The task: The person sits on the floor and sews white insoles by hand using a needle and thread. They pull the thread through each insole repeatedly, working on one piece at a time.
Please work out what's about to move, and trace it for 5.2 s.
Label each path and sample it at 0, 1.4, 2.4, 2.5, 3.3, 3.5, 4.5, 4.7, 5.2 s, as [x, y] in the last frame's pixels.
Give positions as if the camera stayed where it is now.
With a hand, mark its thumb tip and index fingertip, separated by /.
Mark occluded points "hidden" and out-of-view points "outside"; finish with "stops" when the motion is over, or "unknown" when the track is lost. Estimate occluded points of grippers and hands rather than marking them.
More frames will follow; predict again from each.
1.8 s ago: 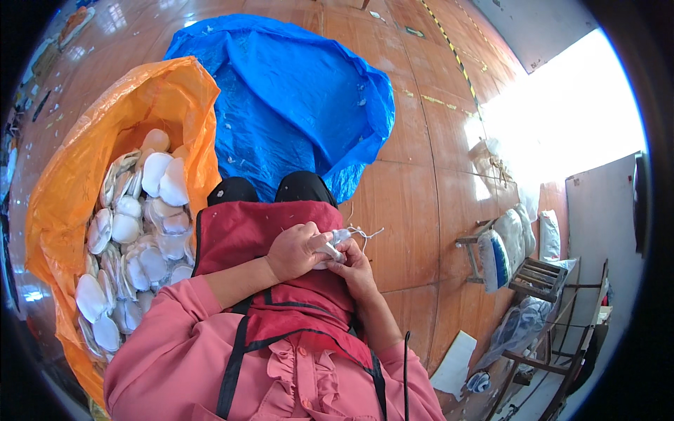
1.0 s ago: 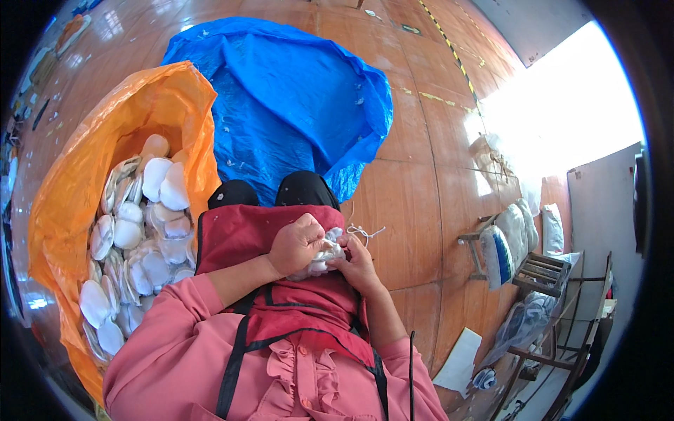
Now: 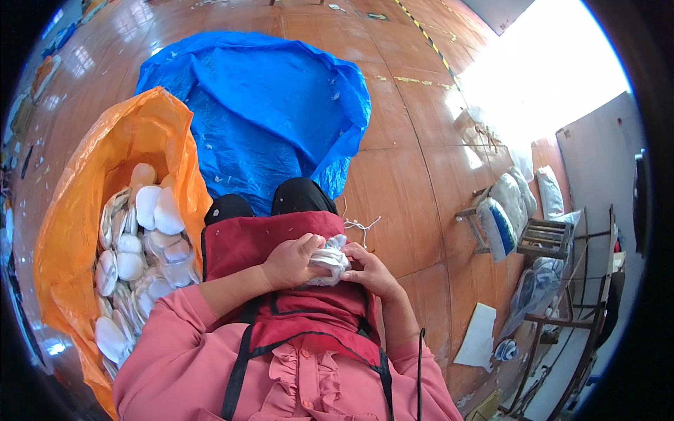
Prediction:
white and grey sewn fabric piece: [330, 261] [328, 247] [330, 251] [330, 250] [310, 237] [313, 237] [321, 244] [331, 250] [323, 253]
left hand: [329, 274]/[321, 245] [329, 256]/[325, 238] [323, 268]/[330, 260] [322, 265]/[330, 258] [312, 249]/[311, 236] [311, 246]/[310, 233] [316, 250]/[321, 232] [325, 255]/[327, 236] [323, 246]/[322, 235]
right hand: [339, 275]/[337, 257] [331, 255]/[338, 245] [336, 260]/[341, 251] [335, 259]/[341, 252] [334, 250]/[338, 233] [325, 249]/[327, 228] [326, 244]/[334, 233] [334, 255]/[342, 240] [330, 253]/[336, 239]

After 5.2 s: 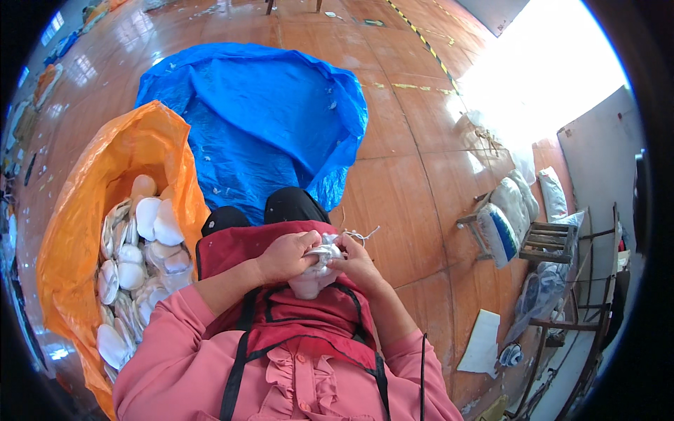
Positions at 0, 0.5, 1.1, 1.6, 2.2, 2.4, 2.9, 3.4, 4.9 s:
white and grey sewn fabric piece: [318, 265] [323, 265] [328, 262] [326, 263] [324, 266] [324, 267] [323, 267] [320, 267] [309, 282]
left hand: [317, 258]/[316, 247] [321, 279]/[320, 275] [329, 269]/[329, 245] [332, 269]/[337, 247] [334, 264]/[333, 244] [330, 267]/[330, 245] [331, 269]/[331, 244] [324, 258]/[321, 250] [317, 279]/[333, 263]
right hand: [325, 264]/[331, 250] [325, 264]/[333, 255] [338, 258]/[341, 256] [336, 260]/[337, 263] [337, 267]/[343, 271] [337, 266]/[344, 268] [333, 268]/[335, 253] [330, 261]/[340, 251] [332, 277]/[335, 276]

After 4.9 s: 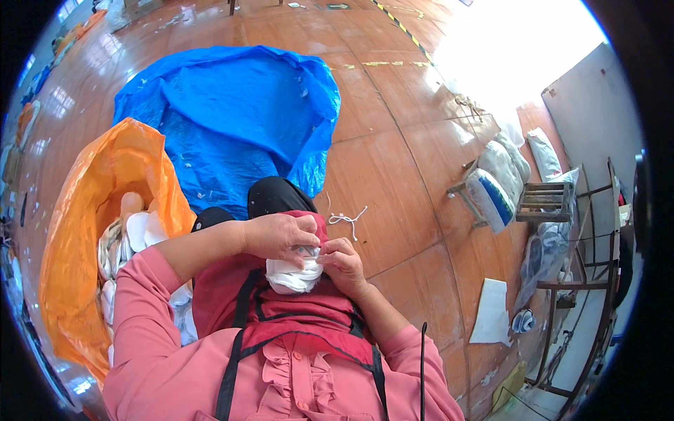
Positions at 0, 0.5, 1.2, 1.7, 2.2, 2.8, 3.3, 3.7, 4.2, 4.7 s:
white and grey sewn fabric piece: [294, 272] [291, 278] [279, 275] [323, 228] [319, 231] [317, 238] [312, 237] [311, 239] [316, 231] [310, 237]
left hand: [300, 268]/[315, 249] [294, 277]/[299, 260] [291, 265]/[289, 249] [334, 243]/[321, 237] [331, 248]/[322, 241] [326, 263]/[317, 255] [328, 268]/[319, 263] [328, 266]/[318, 260] [312, 226]/[303, 223] [307, 225]/[308, 223]
right hand: [318, 264]/[320, 261] [313, 271]/[314, 270] [310, 257]/[311, 256] [335, 223]/[334, 227] [331, 222]/[330, 231] [330, 237]/[326, 227] [323, 237]/[321, 237] [322, 236]/[319, 236] [317, 245]/[327, 238] [316, 238]/[316, 239]

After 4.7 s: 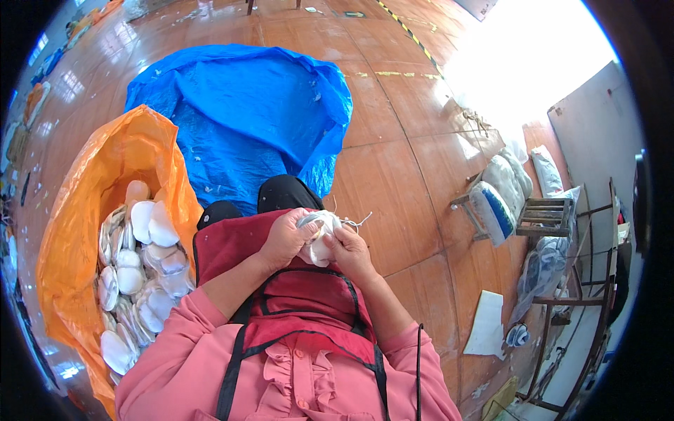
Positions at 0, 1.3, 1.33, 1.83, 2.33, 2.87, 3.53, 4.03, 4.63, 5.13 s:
white and grey sewn fabric piece: [319, 236] [319, 243] [319, 243] [319, 250] [315, 255] [312, 252] [322, 242] [326, 237] [317, 247] [318, 249]
left hand: [318, 223]/[318, 222] [321, 258]/[315, 238] [322, 258]/[315, 238] [321, 249]/[308, 234] [319, 260]/[308, 253] [320, 279]/[310, 275] [317, 235]/[311, 236] [327, 232]/[322, 236] [318, 231]/[318, 233] [320, 244]/[313, 248]
right hand: [325, 237]/[325, 238] [328, 228]/[322, 220] [328, 227]/[322, 220] [326, 233]/[323, 223] [324, 234]/[318, 231] [319, 242]/[314, 243] [336, 229]/[339, 222] [337, 238]/[338, 236] [325, 233]/[328, 236] [325, 236]/[324, 240]

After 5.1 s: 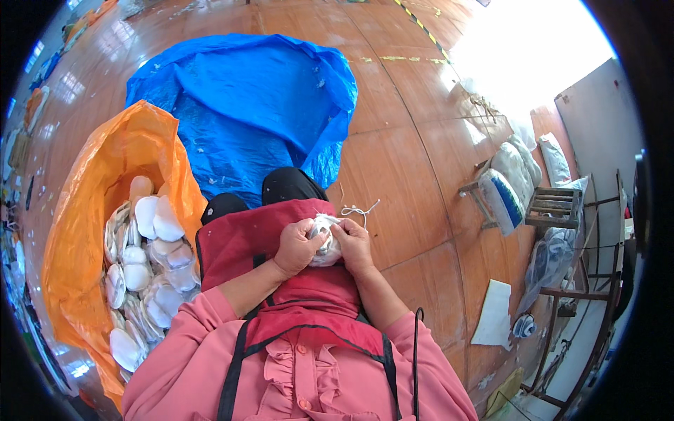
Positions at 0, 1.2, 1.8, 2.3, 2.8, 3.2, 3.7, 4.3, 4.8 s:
white and grey sewn fabric piece: [324, 240] [327, 237] [327, 237] [314, 242] [317, 246] [326, 220] [314, 225] stops
left hand: [326, 235]/[319, 239] [331, 251]/[313, 252] [333, 262]/[318, 261] [315, 221]/[311, 224] [321, 208]/[315, 201] [317, 241]/[308, 199] [304, 225]/[306, 216] [307, 215]/[295, 212] [306, 210]/[303, 213]
right hand: [332, 227]/[331, 230] [332, 236]/[332, 240] [331, 235]/[334, 240] [329, 237]/[335, 237] [324, 255]/[324, 202] [312, 230]/[339, 204] [313, 230]/[320, 210] [327, 219]/[327, 214] [331, 220]/[326, 207]

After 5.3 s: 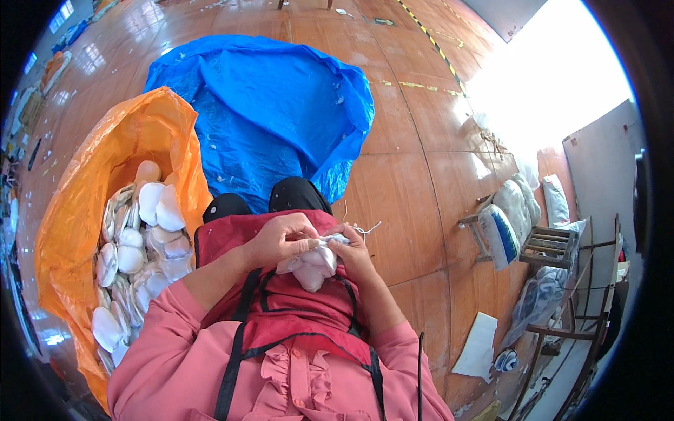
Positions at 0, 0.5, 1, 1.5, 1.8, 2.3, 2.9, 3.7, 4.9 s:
left hand: [313, 244]/[316, 236] [315, 271]/[315, 266] [323, 266]/[317, 247] [316, 264]/[317, 253] [312, 274]/[314, 265] [304, 260]/[302, 244] [312, 253]/[308, 239] [331, 250]/[319, 235] [315, 263]/[299, 255]
right hand: [327, 241]/[327, 236] [326, 241]/[322, 241] [321, 230]/[322, 231] [325, 231]/[321, 235] [327, 231]/[320, 236] [321, 232]/[311, 225] [315, 239]/[319, 225] [327, 225]/[339, 223] [318, 227]/[331, 226]

